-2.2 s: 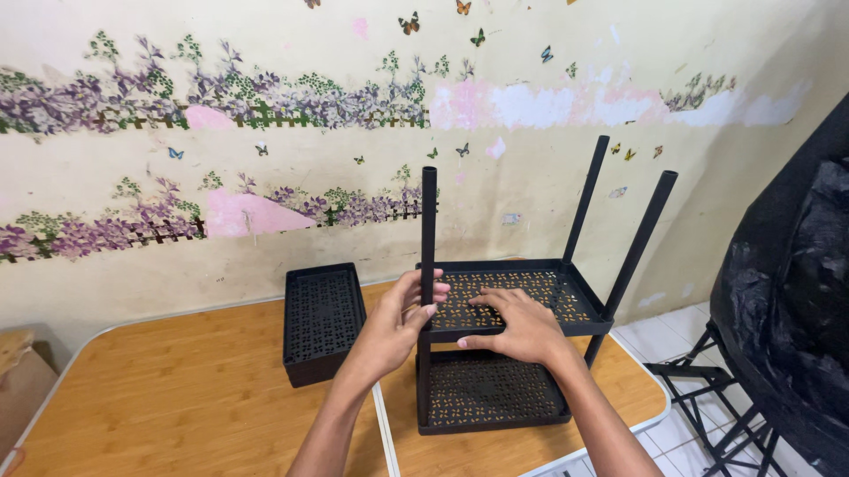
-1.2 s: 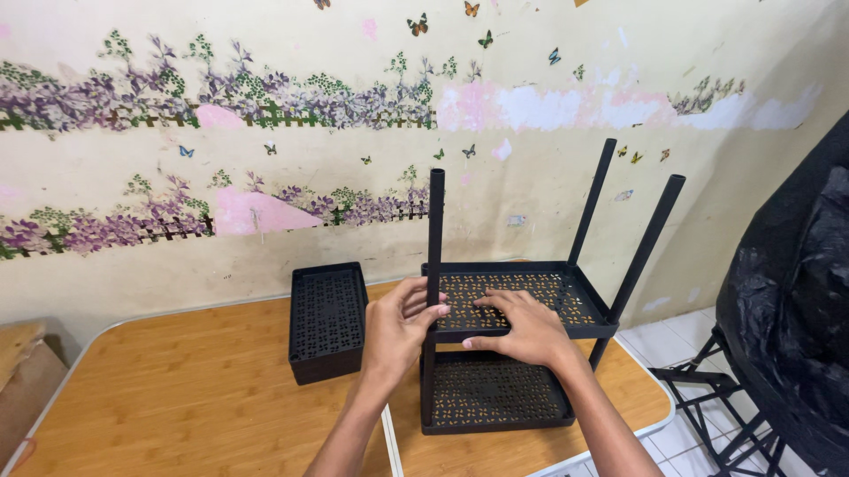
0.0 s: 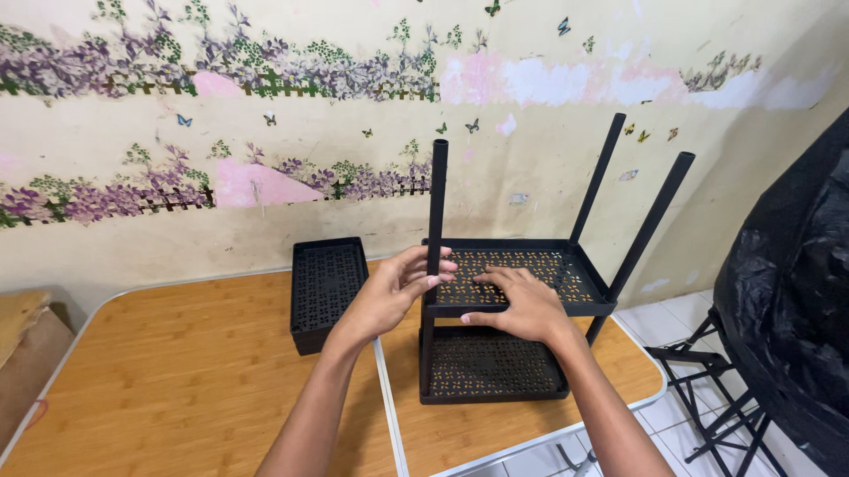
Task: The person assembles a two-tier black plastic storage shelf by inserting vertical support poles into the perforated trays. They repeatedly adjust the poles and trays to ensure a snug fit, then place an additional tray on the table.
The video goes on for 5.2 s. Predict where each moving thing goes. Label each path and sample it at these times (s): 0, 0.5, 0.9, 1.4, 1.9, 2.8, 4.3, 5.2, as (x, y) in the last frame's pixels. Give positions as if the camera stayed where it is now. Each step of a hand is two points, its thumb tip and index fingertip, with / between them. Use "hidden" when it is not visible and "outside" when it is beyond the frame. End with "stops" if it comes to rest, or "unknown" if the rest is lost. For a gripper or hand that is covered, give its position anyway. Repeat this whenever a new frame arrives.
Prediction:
black plastic pole: (436, 219) (428, 212) (426, 201) (423, 220) (411, 223) (382, 279) (361, 279) (361, 279)
left hand: (439, 279)/(450, 254) (445, 274)/(431, 257) (445, 261)/(437, 244) (429, 254)/(432, 249) (432, 262)/(429, 259) (373, 301)/(384, 306) (360, 306)/(351, 295) (369, 305)/(358, 288)
right hand: (464, 325)/(481, 278) (463, 325)/(481, 278) (463, 325)/(479, 278) (474, 332)/(478, 278) (475, 324)/(478, 276) (503, 322)/(481, 271) (361, 340)/(379, 297) (363, 342)/(385, 298)

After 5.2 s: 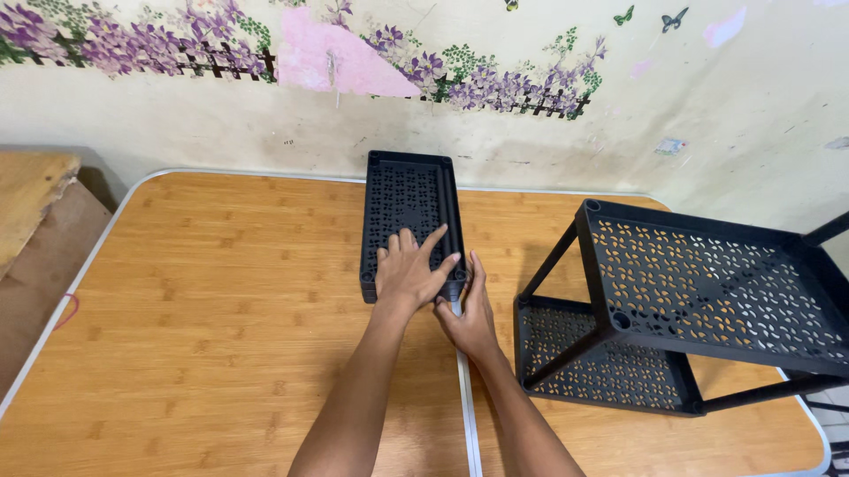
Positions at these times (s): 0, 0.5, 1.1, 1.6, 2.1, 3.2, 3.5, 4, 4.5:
black two-tier plastic shelf: (670, 318) (670, 318) (670, 318) (670, 318) (670, 318) (676, 321) (680, 330) (668, 333) (664, 341)
black plastic pole: (830, 228) (830, 228) (830, 228) (830, 228) (830, 228) (830, 228) outside outside outside
left hand: (456, 259)/(441, 230) (462, 256)/(428, 221) (458, 261)/(434, 232) (456, 264)/(432, 236) (464, 263)/(440, 240) (702, 299)/(656, 302) (685, 282)/(658, 273) (681, 284)/(652, 276) (675, 274)/(649, 270)
right hand: (440, 300)/(476, 251) (441, 300)/(476, 251) (442, 300)/(468, 250) (441, 305)/(468, 250) (566, 303)/(537, 266) (745, 317)/(753, 312) (839, 348)/(823, 335) outside outside

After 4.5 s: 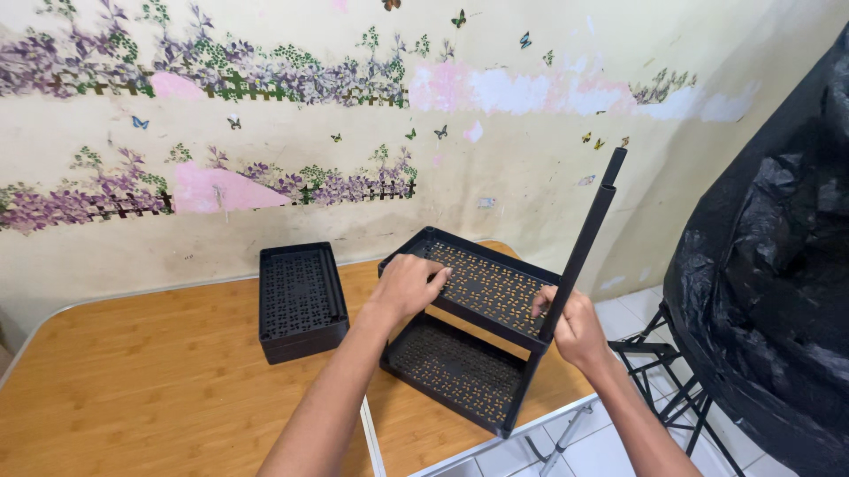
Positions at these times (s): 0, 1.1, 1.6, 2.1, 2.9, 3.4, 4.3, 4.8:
black two-tier plastic shelf: (468, 318) (467, 304) (458, 311) (452, 311) (447, 305) stops
black plastic pole: (596, 212) (458, 231) (422, 238) (414, 232) (407, 234) stops
black plastic pole: (576, 262) (564, 227) (541, 248) (532, 244) (529, 246) (529, 246) (523, 238) (520, 247)
left hand: (448, 271)/(442, 275) (469, 231)/(481, 250) (433, 229)/(435, 260) (423, 228)/(422, 264) (421, 137)/(424, 181) (418, 136)/(416, 180) (428, 138)/(432, 170) (423, 137)/(421, 172)
right hand: (555, 311)/(543, 310) (517, 258)/(535, 241) (541, 226)/(524, 231) (513, 256)/(506, 263) (499, 293)/(490, 318) (537, 198)/(523, 201) (530, 141)/(549, 183) (526, 147)/(526, 192)

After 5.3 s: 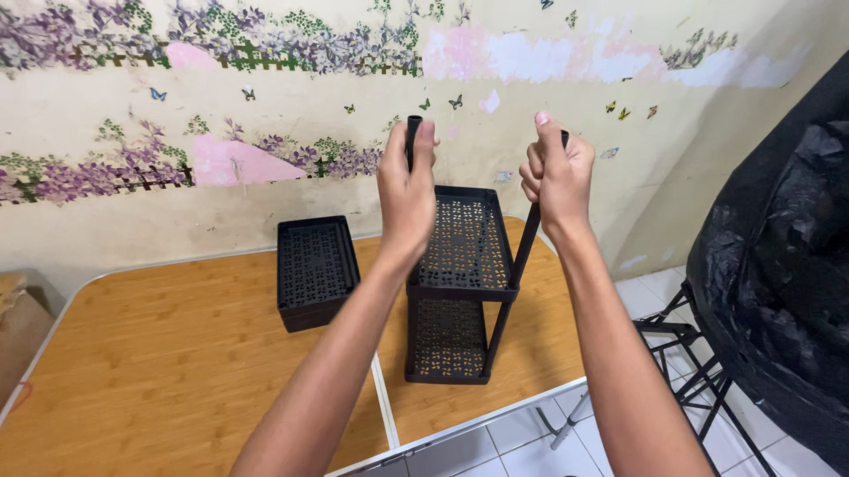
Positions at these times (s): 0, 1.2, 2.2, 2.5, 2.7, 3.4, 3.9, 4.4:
left hand: (425, 122)/(434, 147) (428, 185)/(438, 207) (429, 194)/(437, 213) (433, 189)/(427, 205) (436, 184)/(440, 203) (432, 209)/(428, 220) (437, 213)/(436, 236) (437, 210)/(432, 245)
right hand: (545, 115)/(556, 164) (516, 225)/(510, 243) stops

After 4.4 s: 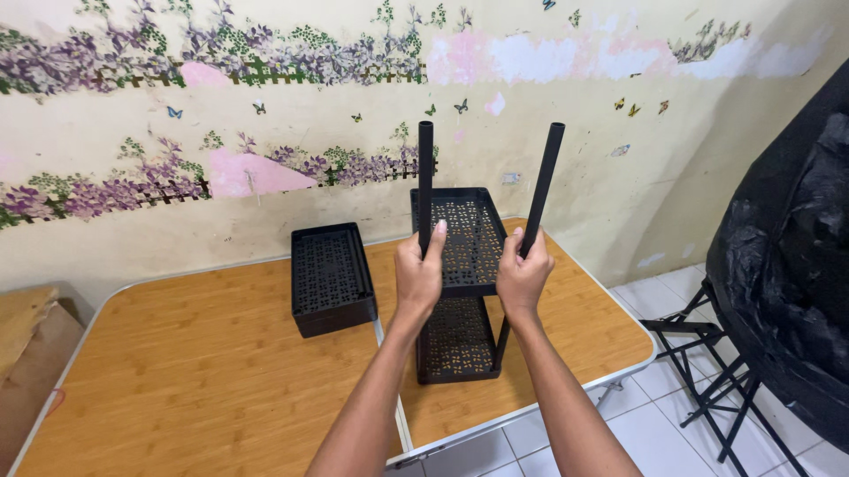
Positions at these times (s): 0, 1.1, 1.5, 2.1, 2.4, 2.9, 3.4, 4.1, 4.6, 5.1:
left hand: (442, 220)/(439, 254) (426, 226)/(422, 229) (424, 226)/(434, 231) (432, 225)/(421, 234) (428, 228)/(417, 239) (425, 217)/(433, 239) (426, 234)/(429, 230) (430, 230)/(426, 242) (435, 224)/(424, 252) (435, 225)/(439, 241)

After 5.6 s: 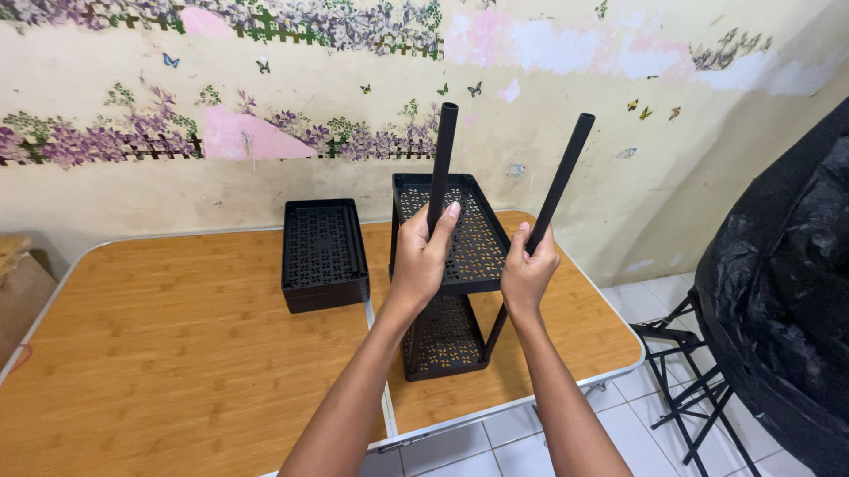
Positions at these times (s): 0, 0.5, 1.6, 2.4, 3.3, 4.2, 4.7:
left hand: (454, 209)/(452, 235) (446, 207)/(444, 221) (441, 210)/(440, 248) (443, 201)/(445, 218) (446, 212)/(425, 215) (435, 221)/(428, 217) (429, 215)/(431, 201)

